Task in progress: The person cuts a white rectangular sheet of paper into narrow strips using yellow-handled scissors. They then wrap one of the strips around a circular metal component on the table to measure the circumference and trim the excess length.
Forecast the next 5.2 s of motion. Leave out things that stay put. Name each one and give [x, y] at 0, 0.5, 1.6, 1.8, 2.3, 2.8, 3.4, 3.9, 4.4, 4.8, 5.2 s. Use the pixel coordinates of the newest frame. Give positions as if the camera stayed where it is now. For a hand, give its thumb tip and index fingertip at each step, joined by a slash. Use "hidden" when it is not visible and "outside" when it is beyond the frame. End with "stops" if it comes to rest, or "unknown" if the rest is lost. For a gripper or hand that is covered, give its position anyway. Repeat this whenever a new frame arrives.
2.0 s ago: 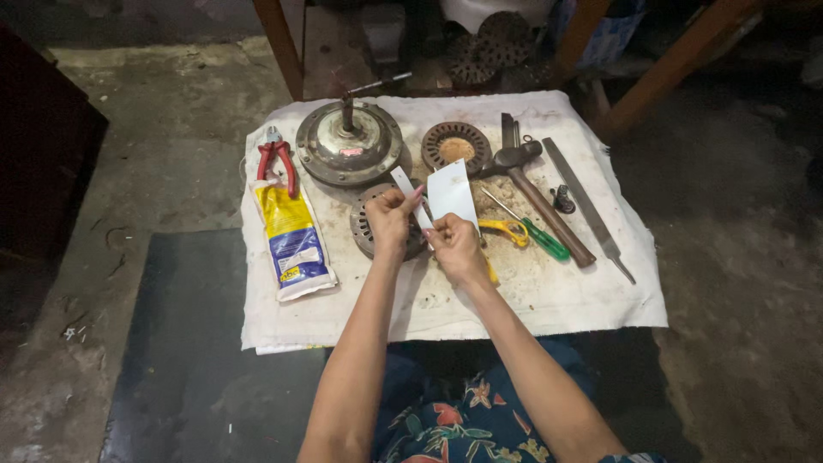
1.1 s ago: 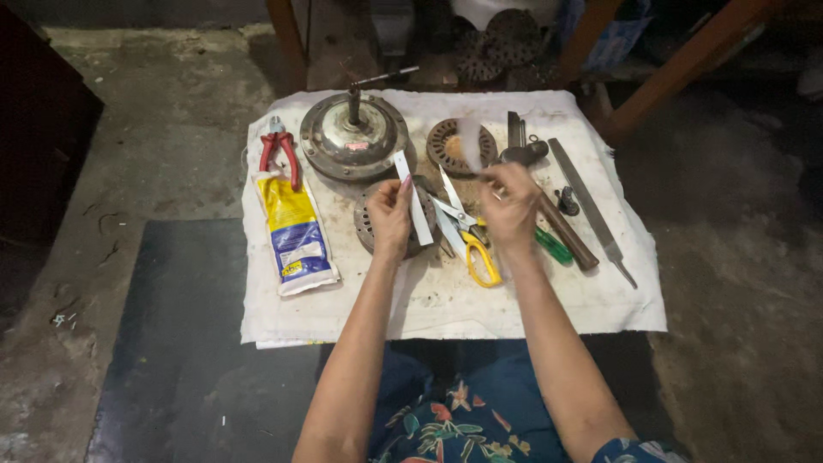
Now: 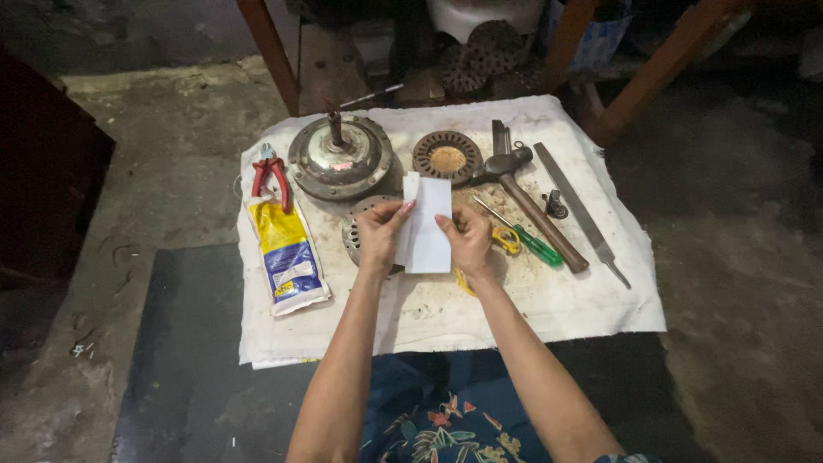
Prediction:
right hand: [436, 216]/[440, 214] [447, 213]/[449, 217] [446, 211]/[450, 222] [446, 214]/[449, 222] [433, 229]/[448, 201] [436, 242]/[447, 228] [430, 246]/[434, 233] [426, 255]/[443, 232] [432, 249]/[449, 225] [426, 256]/[435, 235] [425, 256]/[436, 237]

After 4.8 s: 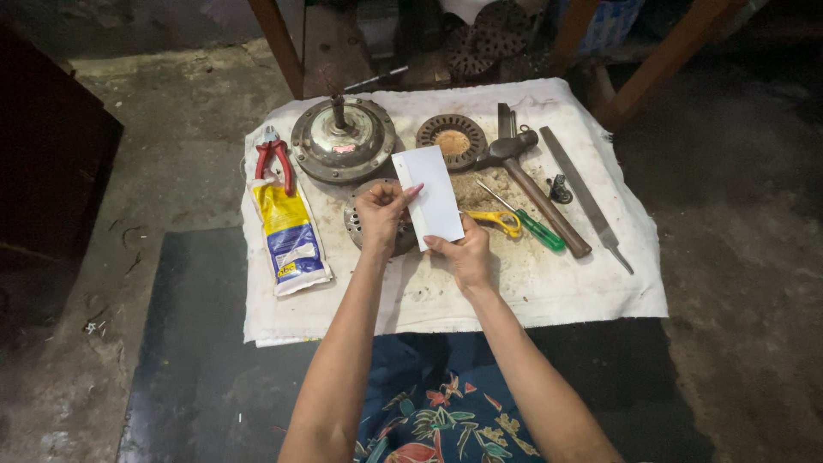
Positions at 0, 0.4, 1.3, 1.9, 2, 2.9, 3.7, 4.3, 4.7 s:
white rectangular paper sheet: [431, 197] [431, 196] [439, 193] [440, 192] [440, 193] [430, 183] [421, 176] [419, 172] [415, 170]
narrow white paper strip: [411, 203] [412, 202] [419, 197] [420, 196] [420, 195] [411, 189] [402, 182] [398, 178] [394, 178]
yellow-handled scissors: [480, 220] [480, 220] [480, 220] [480, 220] [480, 220] [480, 220] [437, 230] [427, 223] [451, 234]
left hand: [415, 189]/[405, 198] [416, 195]/[407, 191] [425, 206]/[420, 202] [423, 206]/[422, 201] [423, 207]/[421, 202] [415, 199]/[412, 199] [411, 192]/[405, 191] [407, 189]/[402, 188] [405, 187]/[399, 185]
right hand: [427, 240]/[437, 218] [426, 239]/[438, 220] [430, 233]/[442, 218] [430, 232]/[443, 220] [430, 232]/[445, 219] [430, 232]/[444, 220] [461, 255]/[479, 225] [458, 258]/[476, 215] [484, 276]/[504, 250]

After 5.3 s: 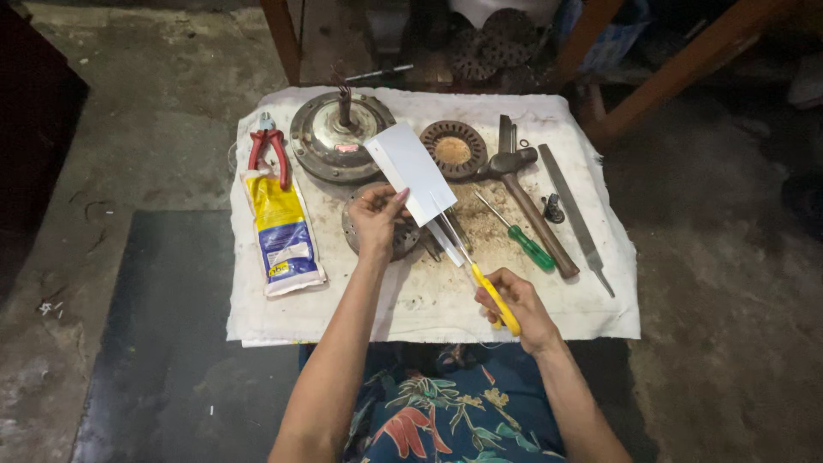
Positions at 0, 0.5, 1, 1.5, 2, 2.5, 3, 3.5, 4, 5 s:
yellow-handled scissors: [471, 265] [452, 253] [452, 254] [452, 256] stops
right hand: [482, 296]/[483, 289] [461, 280]/[462, 278] [463, 281]/[463, 277] [462, 281]/[461, 280] [464, 279]/[464, 279] [466, 281]/[463, 285] [463, 282]/[462, 283] [467, 281]/[461, 284] [468, 283]/[461, 286] [460, 287]/[460, 288]

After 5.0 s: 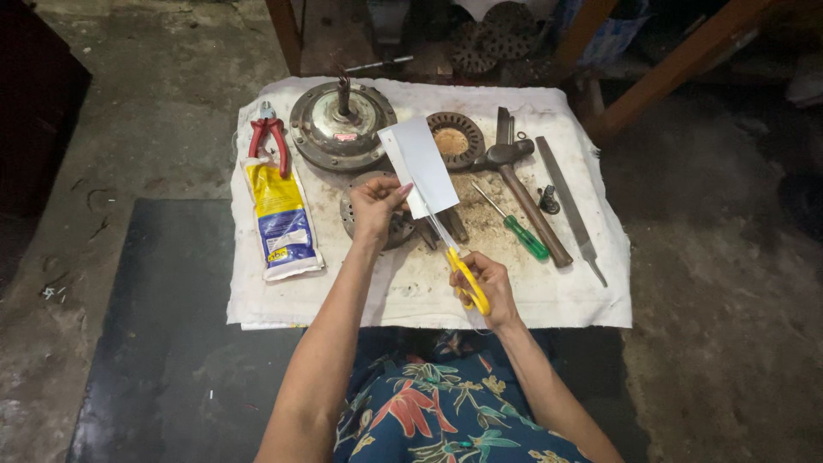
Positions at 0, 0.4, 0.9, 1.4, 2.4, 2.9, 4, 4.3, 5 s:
white rectangular paper sheet: [423, 166] [435, 184] [435, 184] [435, 184] [444, 195] [441, 198] [426, 154] [441, 157] [436, 152]
narrow white paper strip: [400, 174] [408, 178] [407, 187] [405, 194] [403, 172] stops
yellow-handled scissors: [449, 248] [450, 248] [452, 252] [461, 273] [475, 211] [474, 212] [478, 272] [461, 253] [457, 240]
left hand: [407, 187]/[404, 185] [411, 188]/[409, 186] [408, 190]/[405, 181] [402, 189]/[398, 177] [431, 186]/[407, 202] [421, 216]/[403, 202] [418, 192]/[410, 181] [428, 196]/[423, 183] [427, 191]/[423, 180]
right hand: [457, 273]/[457, 275] [456, 274]/[457, 270] [460, 277]/[461, 277] [481, 301]/[474, 295] [478, 237]/[485, 232] [478, 236]/[485, 229] [478, 312]/[486, 285] [479, 280]/[469, 263] [469, 270]/[462, 256]

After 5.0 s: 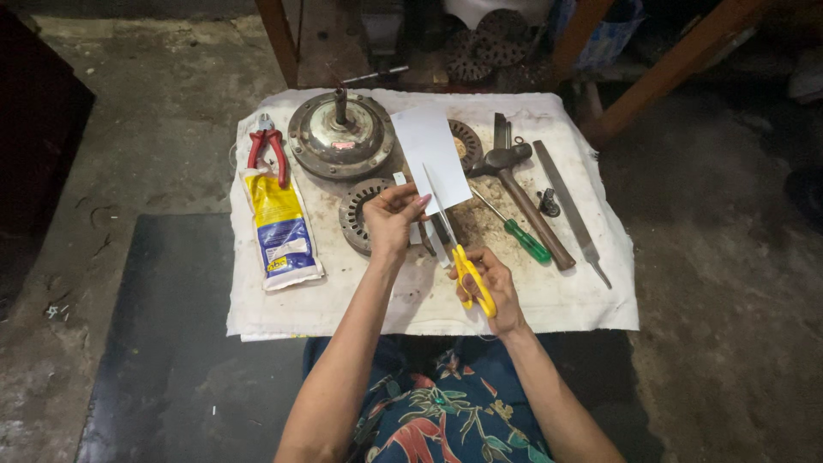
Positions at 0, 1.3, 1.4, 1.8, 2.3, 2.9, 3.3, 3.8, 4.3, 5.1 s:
white rectangular paper sheet: [431, 158] [432, 159] [431, 158] [430, 160] [433, 164] [437, 163] [433, 165] [446, 174] [441, 171] [446, 181]
left hand: [425, 198]/[420, 187] [423, 198]/[421, 188] [423, 197]/[421, 188] [422, 197]/[418, 188] [423, 185]/[422, 192] [426, 186]/[426, 193] [416, 181]/[419, 188] [429, 185]/[427, 193] stops
right hand: [468, 275]/[461, 261] [463, 278]/[456, 263] [462, 278]/[457, 265] [458, 279]/[455, 266] [459, 276]/[454, 261] [454, 274]/[452, 263] stops

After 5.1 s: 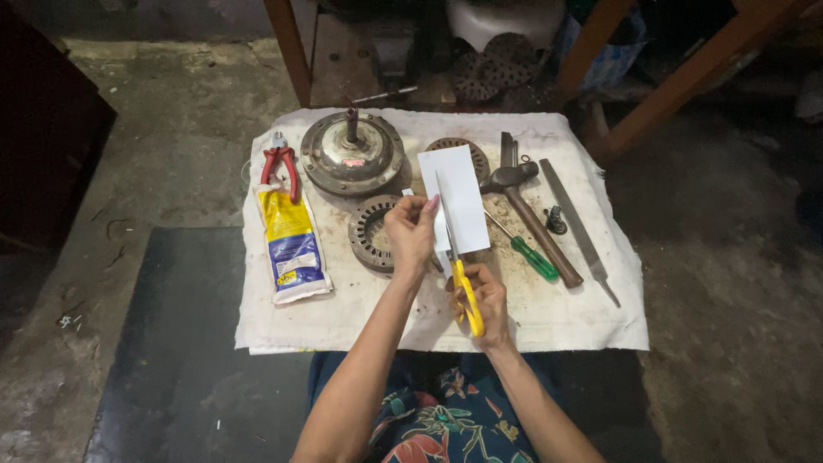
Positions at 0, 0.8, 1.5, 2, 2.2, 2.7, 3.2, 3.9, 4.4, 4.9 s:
white rectangular paper sheet: [454, 199] [453, 203] [460, 214] [460, 212] [458, 213] [459, 217] [463, 221] [464, 222] [472, 230] [471, 232]

